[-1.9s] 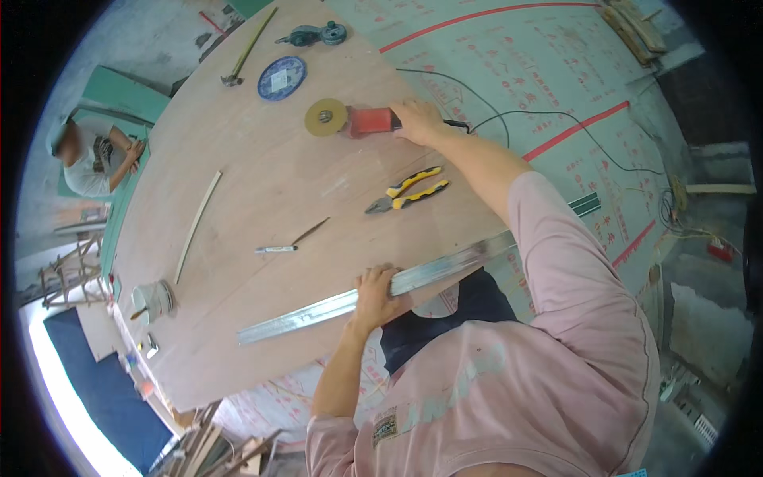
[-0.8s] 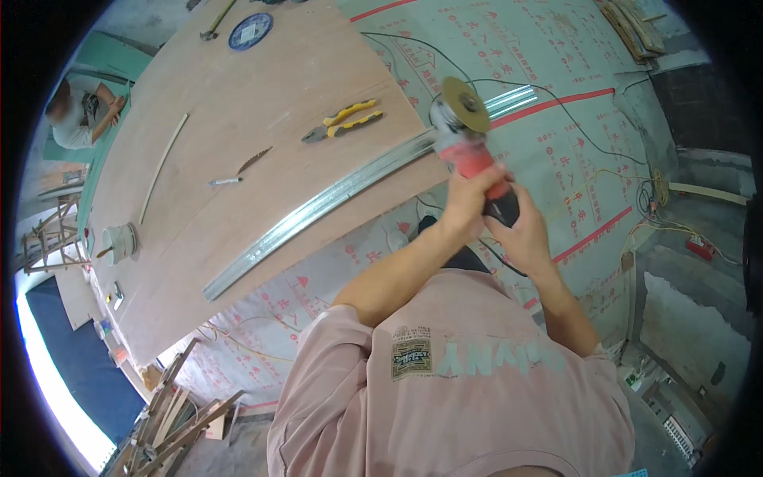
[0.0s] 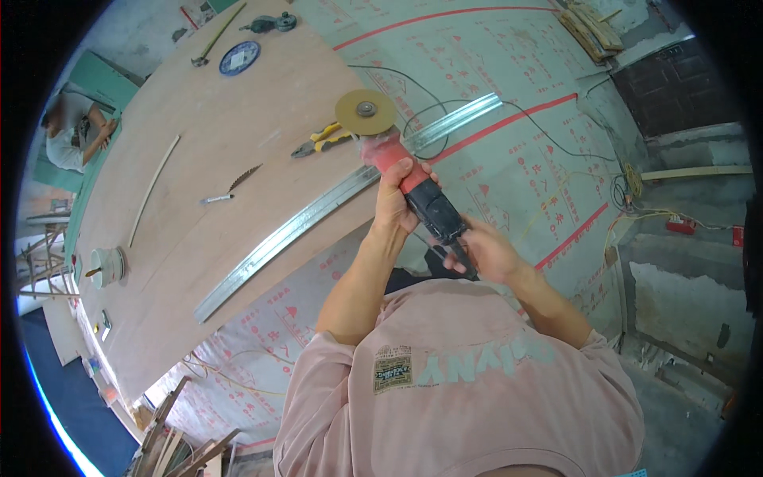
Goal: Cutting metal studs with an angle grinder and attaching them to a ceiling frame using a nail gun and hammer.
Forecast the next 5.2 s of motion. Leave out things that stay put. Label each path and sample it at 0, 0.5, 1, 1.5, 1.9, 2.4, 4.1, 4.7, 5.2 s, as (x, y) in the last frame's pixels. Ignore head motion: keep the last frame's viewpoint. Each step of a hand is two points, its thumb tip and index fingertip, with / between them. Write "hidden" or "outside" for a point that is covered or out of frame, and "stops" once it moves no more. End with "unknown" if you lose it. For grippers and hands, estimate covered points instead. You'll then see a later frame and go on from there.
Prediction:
red and black angle grinder: (401, 169) (454, 159) (484, 173) (430, 167) (427, 171) (430, 174) (433, 177) (440, 180) (440, 181)
silver metal stud: (334, 199) (334, 199) (374, 177) (437, 150) (437, 151) (438, 150) (443, 148) stops
left hand: (407, 158)/(418, 160) (402, 198)/(375, 170) (347, 210)/(340, 188) (386, 164)/(379, 152) (401, 170)/(386, 162) (407, 171)/(391, 164) (403, 184)/(395, 161) stops
right hand: (461, 232)/(442, 218) (464, 205)/(473, 178) (487, 214)/(493, 191) (446, 204)/(452, 185) (444, 205)/(451, 188) (447, 207)/(453, 192) (447, 212)/(456, 192) (456, 213)/(462, 195) (453, 215)/(462, 198)

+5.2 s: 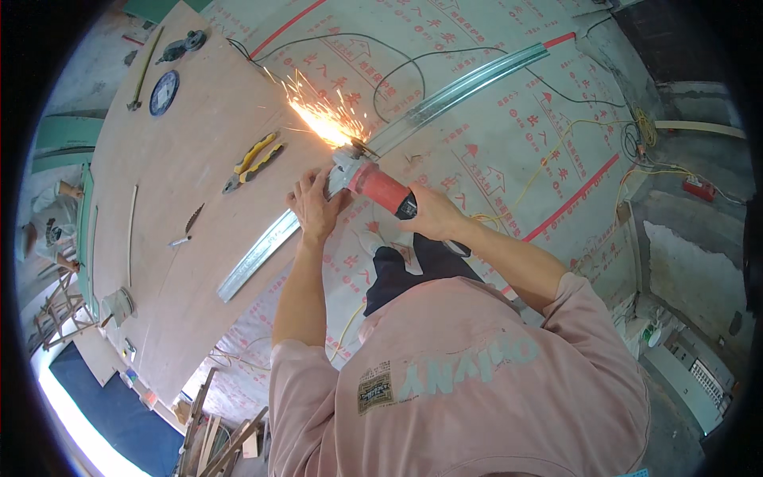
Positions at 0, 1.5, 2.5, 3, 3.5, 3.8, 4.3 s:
red and black angle grinder: (380, 187) (391, 191) (454, 199) (467, 190) (437, 176) (411, 170) (446, 183)
silver metal stud: (389, 137) (397, 133) (282, 226) (289, 229) (287, 222) stops
right hand: (397, 227)/(412, 199) (414, 226)/(421, 200) (468, 238)/(472, 211) (473, 232)/(477, 205) (457, 210)/(442, 208) (436, 194)/(416, 202) (468, 209)/(447, 216)

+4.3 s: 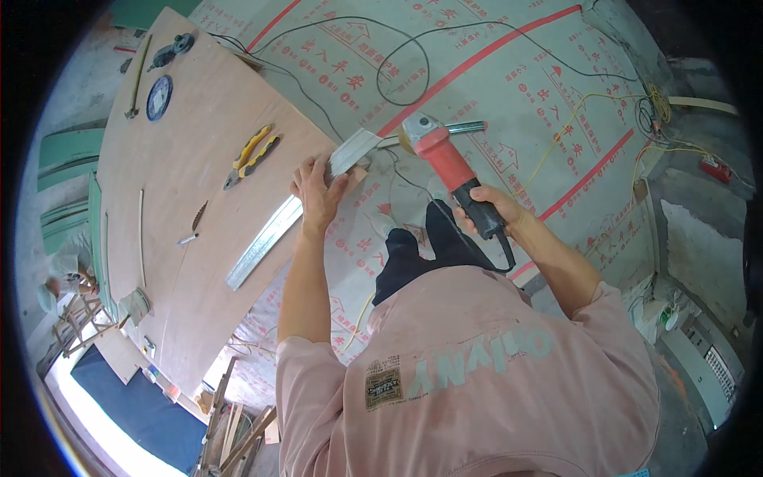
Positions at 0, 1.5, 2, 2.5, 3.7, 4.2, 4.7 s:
red and black angle grinder: (448, 165) (474, 137) (365, 141) (340, 146) stops
silver metal stud: (290, 211) (316, 183) (291, 246) (298, 249) (291, 262) stops
left hand: (344, 179)/(327, 157) (317, 202)/(308, 183) (330, 213)/(324, 202) (330, 218)/(335, 207) (329, 220)/(335, 211) (328, 221)/(336, 212) (332, 217)/(334, 205)
right hand: (473, 191)/(452, 199) (459, 165)/(455, 146) (333, 154)/(348, 150) (312, 157)/(339, 160) stops

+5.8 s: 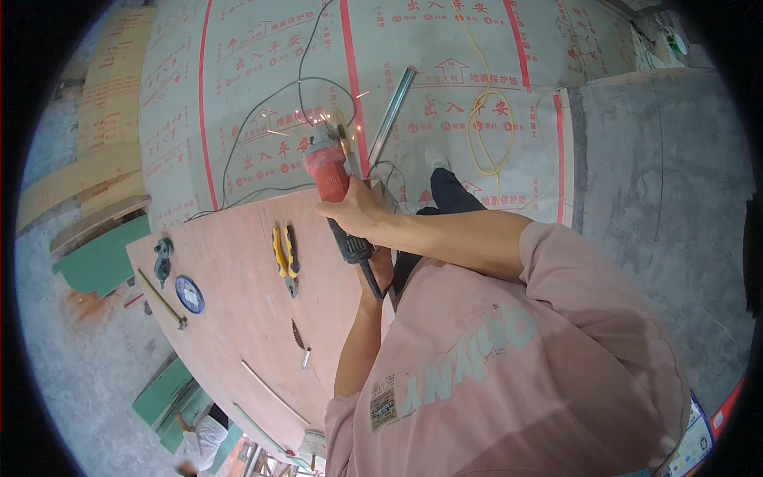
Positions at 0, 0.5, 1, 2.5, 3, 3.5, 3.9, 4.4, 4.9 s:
silver metal stud: (389, 305) (389, 305) (388, 310) (366, 311) (371, 317) stops
left hand: (385, 236)/(380, 226) (388, 237)/(386, 227) (388, 244)/(387, 234) (365, 245)/(364, 243) (371, 239)/(367, 229) (373, 242)/(369, 233) (379, 244)/(371, 231) (370, 241)/(367, 229) (372, 238)/(367, 230)
right hand: (323, 209)/(340, 195) (325, 206)/(341, 195) (321, 211)/(336, 198) (319, 204)/(336, 191) (315, 211)/(335, 194) (312, 211)/(333, 194) (312, 211)/(324, 198) (315, 213)/(326, 196) (317, 215)/(329, 201)

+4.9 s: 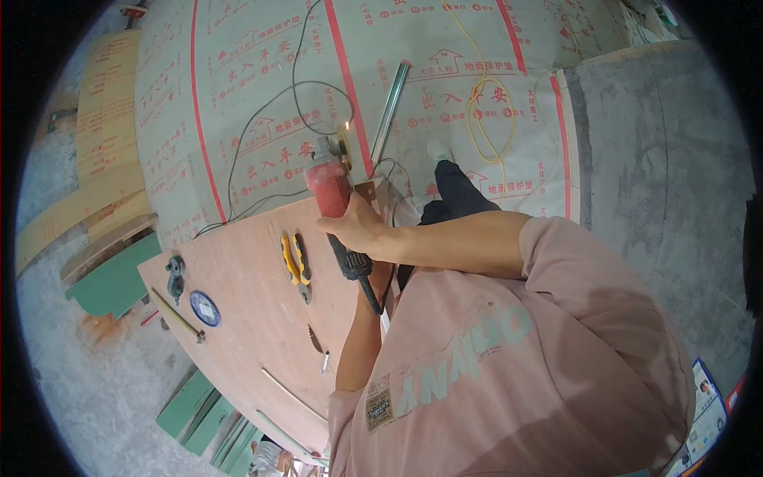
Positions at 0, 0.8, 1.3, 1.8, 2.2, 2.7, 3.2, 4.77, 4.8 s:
red and black angle grinder: (333, 196) (352, 175) (396, 131) (381, 139) (379, 138) (381, 139) (386, 133) (385, 139) (384, 139)
silver metal stud: (385, 318) (395, 302) (372, 232) stops
right hand: (324, 220)/(335, 205) (344, 201)/(349, 192) (410, 126)/(406, 154) (384, 129)/(388, 158) (381, 129)/(388, 157) (385, 132)/(393, 160) (388, 125)/(396, 152) (393, 138)/(404, 160) (394, 138)/(405, 160)

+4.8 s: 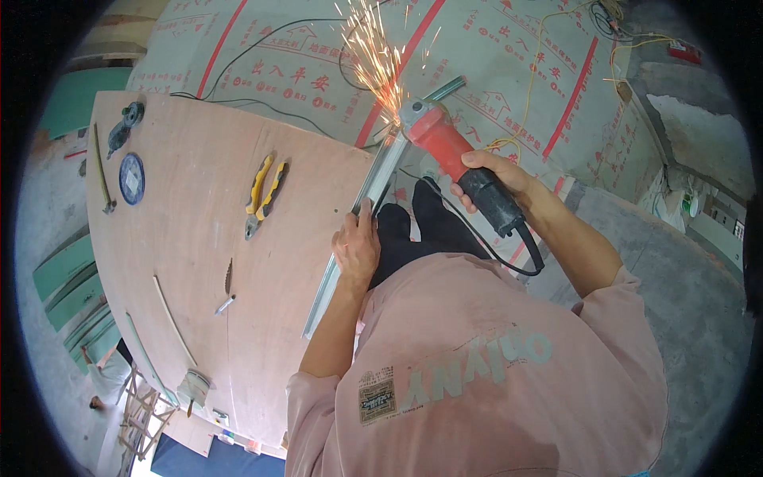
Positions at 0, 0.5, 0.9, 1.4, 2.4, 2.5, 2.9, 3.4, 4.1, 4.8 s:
red and black angle grinder: (449, 147) (445, 140) (444, 140) (454, 147) (491, 136) (487, 130) (493, 128) (489, 130) (413, 21) outside
silver metal stud: (356, 215) (358, 217) (359, 218) (358, 218) (329, 224) (329, 224) (329, 224) (334, 233) stops
left hand: (373, 221)/(366, 200) (374, 221)/(368, 201) (375, 220)/(369, 200) (375, 222)/(368, 200) (402, 222)/(393, 203) (460, 245)/(451, 227) (448, 226)/(434, 205) (358, 214)/(337, 190) (472, 135)/(448, 131) (454, 78)/(418, 68)
right hand: (464, 156)/(448, 175) (459, 143)/(440, 162) (458, 143)/(437, 162) (469, 152)/(447, 172) (499, 149)/(482, 158) (491, 142)/(473, 152) (495, 152)/(480, 147) (487, 158)/(481, 150) (422, 32)/(408, 45) outside/(324, 15)

